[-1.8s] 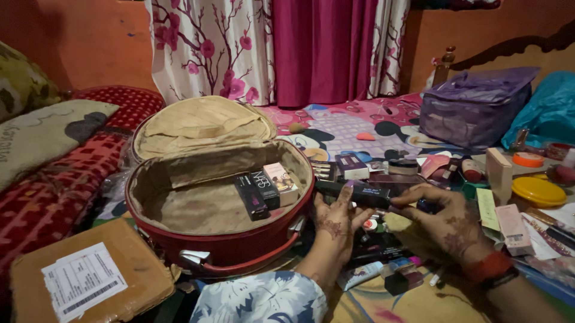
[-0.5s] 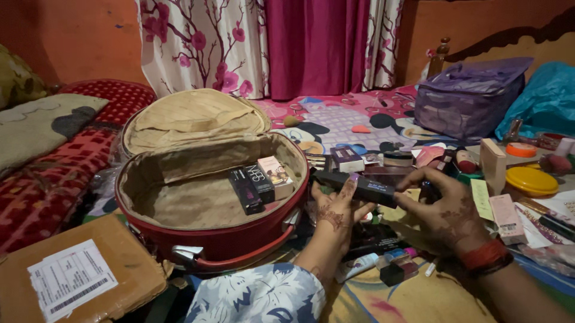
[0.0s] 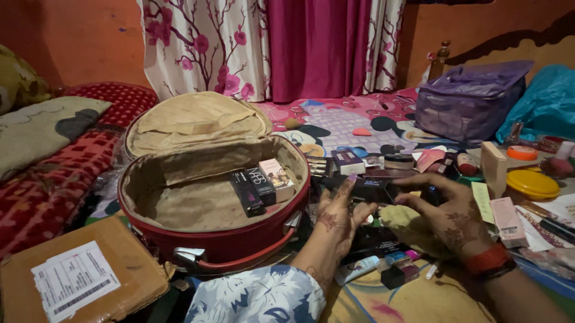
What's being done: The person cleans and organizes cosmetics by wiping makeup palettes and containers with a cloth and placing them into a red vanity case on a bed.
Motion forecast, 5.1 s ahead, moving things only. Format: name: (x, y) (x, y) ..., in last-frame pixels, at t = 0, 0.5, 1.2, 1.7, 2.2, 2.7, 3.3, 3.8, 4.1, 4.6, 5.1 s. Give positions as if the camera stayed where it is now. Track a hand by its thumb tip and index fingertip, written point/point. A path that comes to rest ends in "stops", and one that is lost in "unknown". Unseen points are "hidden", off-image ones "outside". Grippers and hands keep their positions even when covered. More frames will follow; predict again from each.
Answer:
long black cosmetic box: (359, 188) (362, 189) (352, 188) (353, 195) (352, 193) (354, 187) (352, 191) (351, 191) (348, 193) stops
blue makeup pencil: (432, 190) (436, 195) (498, 215) (482, 216) (478, 213) (431, 195) (429, 205) (427, 209) (419, 213) (461, 210) (463, 207)
left hand: (350, 181)/(335, 180) (351, 180)/(336, 178) (347, 187)/(315, 188) (347, 191)/(330, 190) (346, 190)/(313, 202) (342, 183)/(337, 176) (361, 184)/(348, 180) (372, 187)/(366, 184) (372, 190)/(369, 191) (377, 194)/(379, 193) (374, 190)/(381, 195)
right hand: (399, 199)/(398, 183) (402, 201)/(400, 189) (405, 207)/(395, 181) (409, 212)/(396, 189) (396, 205)/(393, 186) (399, 196)/(404, 196) (398, 205)/(395, 194) (394, 206)/(387, 194) (384, 215)/(387, 194) (386, 216)/(386, 198) (387, 216)/(384, 200)

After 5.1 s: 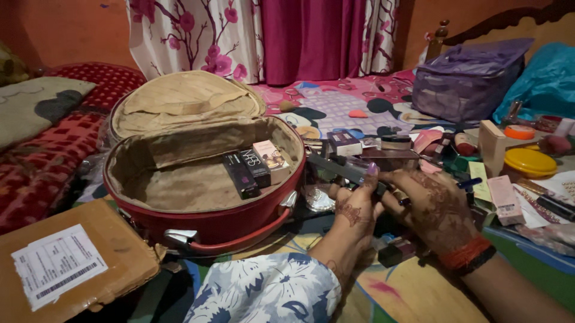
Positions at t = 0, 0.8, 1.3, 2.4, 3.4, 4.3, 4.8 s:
long black cosmetic box: (342, 172) (349, 174) (349, 178) (347, 182) (369, 155) (366, 170) (363, 174)
blue makeup pencil: (465, 184) (436, 194) (419, 200) (415, 209) (451, 168) (439, 159) (423, 177)
left hand: (372, 169)/(380, 175) (366, 175)/(379, 177) (362, 170)/(380, 176) (359, 169)/(385, 178) (353, 183)/(359, 152) (368, 185)/(356, 162) (359, 186)/(356, 161)
right hand: (386, 196)/(383, 179) (384, 207)/(376, 181) (383, 206)/(371, 178) (380, 204)/(374, 180) (443, 173)/(437, 155) (490, 146)/(476, 147) (483, 153)/(464, 160)

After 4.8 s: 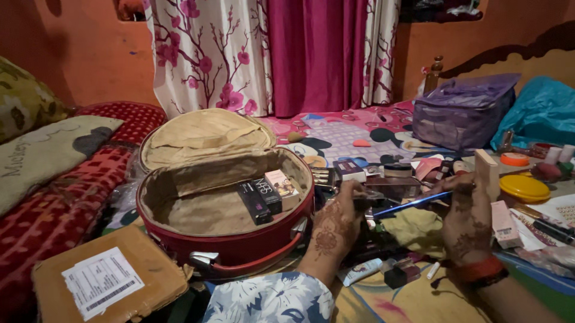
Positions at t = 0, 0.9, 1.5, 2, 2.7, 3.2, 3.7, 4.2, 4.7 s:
long black cosmetic box: (363, 200) (366, 195) (363, 195) (371, 203) (369, 206) (376, 206) (369, 209) (367, 217) (364, 199)
blue makeup pencil: (415, 203) (433, 198) (408, 205) hidden hidden hidden hidden hidden hidden
left hand: (360, 211)/(357, 189) (369, 210)/(373, 188) (365, 212)/(376, 193) (362, 212)/(369, 194) (365, 211)/(360, 203) (365, 214)/(360, 203) (369, 215)/(362, 196) (364, 216)/(362, 206) (369, 215)/(363, 203)
right hand: (462, 182)/(450, 188) (493, 187)/(480, 189) (439, 201)/(441, 202) (386, 211)/(388, 187) (383, 219)/(382, 198) (388, 217)/(391, 195) (391, 220)/(396, 207) (387, 216)/(386, 206) (390, 212)/(392, 204)

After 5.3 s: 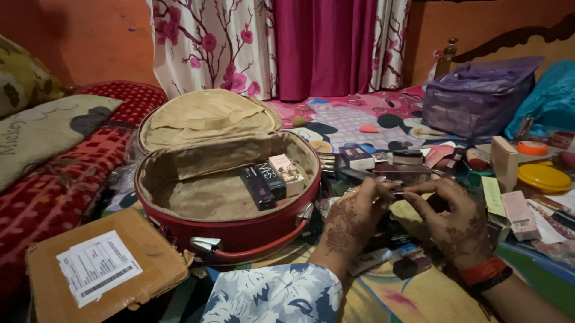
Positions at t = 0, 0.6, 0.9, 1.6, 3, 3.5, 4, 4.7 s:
long black cosmetic box: (367, 180) (367, 178) (389, 178) hidden hidden hidden hidden hidden
yellow-green cloth: (410, 214) (410, 214) (410, 214) (429, 185) (405, 194) (417, 205) (409, 203) (428, 214)
left hand: (387, 199)/(382, 193) (393, 202)/(392, 193) (386, 187)/(385, 164) (346, 182)/(347, 174) (342, 187)/(343, 186) (333, 183)/(348, 185) (335, 183)/(345, 176) (340, 183)/(359, 178)
right hand: (408, 196)/(411, 187) (408, 199)/(407, 191) (431, 193)/(425, 185) (384, 203)/(371, 176) (387, 218)/(356, 198) (371, 241)/(348, 212) (366, 239)/(355, 202) (364, 251)/(355, 197)

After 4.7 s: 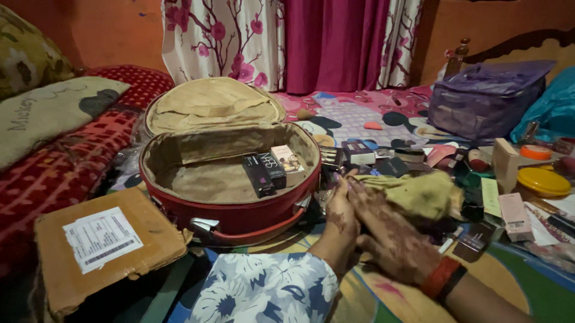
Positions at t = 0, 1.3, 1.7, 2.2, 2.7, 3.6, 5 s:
long black cosmetic box: hidden (366, 218) (372, 198) (380, 199) (384, 201) (367, 224) hidden
yellow-green cloth: (415, 194) (421, 198) (415, 191) (415, 192) (405, 192) (407, 194) (392, 188)
left hand: (340, 175)/(359, 171) (360, 211)/(367, 189) (355, 210)/(368, 186) (354, 213)/(365, 188) (372, 213)/(370, 178) (355, 182)/(359, 172) (355, 170)/(376, 190)
right hand: (358, 236)/(353, 187) (383, 228)/(369, 194) (409, 221)/(394, 187) (409, 212)/(403, 182) (415, 205)/(400, 187) (389, 235)/(369, 199) (381, 220)/(376, 203)

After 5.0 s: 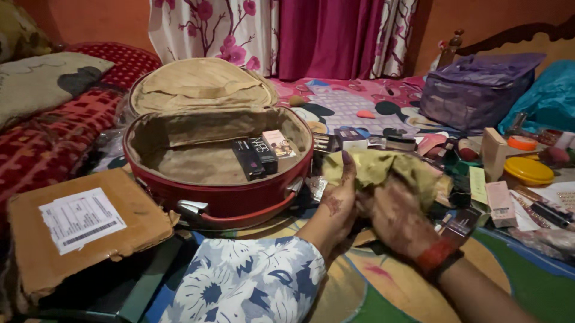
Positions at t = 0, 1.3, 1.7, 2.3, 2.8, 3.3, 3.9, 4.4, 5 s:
long black cosmetic box: hidden hidden hidden (384, 181) (381, 178) (379, 177) hidden hidden (367, 187)
yellow-green cloth: (382, 173) (388, 181) (397, 186) (412, 194) (404, 178) (402, 190) (391, 173) (389, 183) (410, 178)
left hand: (345, 155)/(366, 176) (337, 162)/(355, 160) (334, 161)/(359, 162) (348, 164)/(376, 177) (364, 169)/(377, 159) (362, 171)/(367, 154) (344, 172)/(348, 159) (342, 168)/(354, 159) (358, 174)/(365, 163)
right hand: (370, 205)/(365, 188) (366, 220)/(365, 206) (363, 215)/(360, 206) (428, 174)/(429, 165) (399, 172)/(402, 160) (412, 173)/(417, 159) (367, 210)/(369, 191) (357, 221)/(358, 201) (385, 184)/(390, 184)

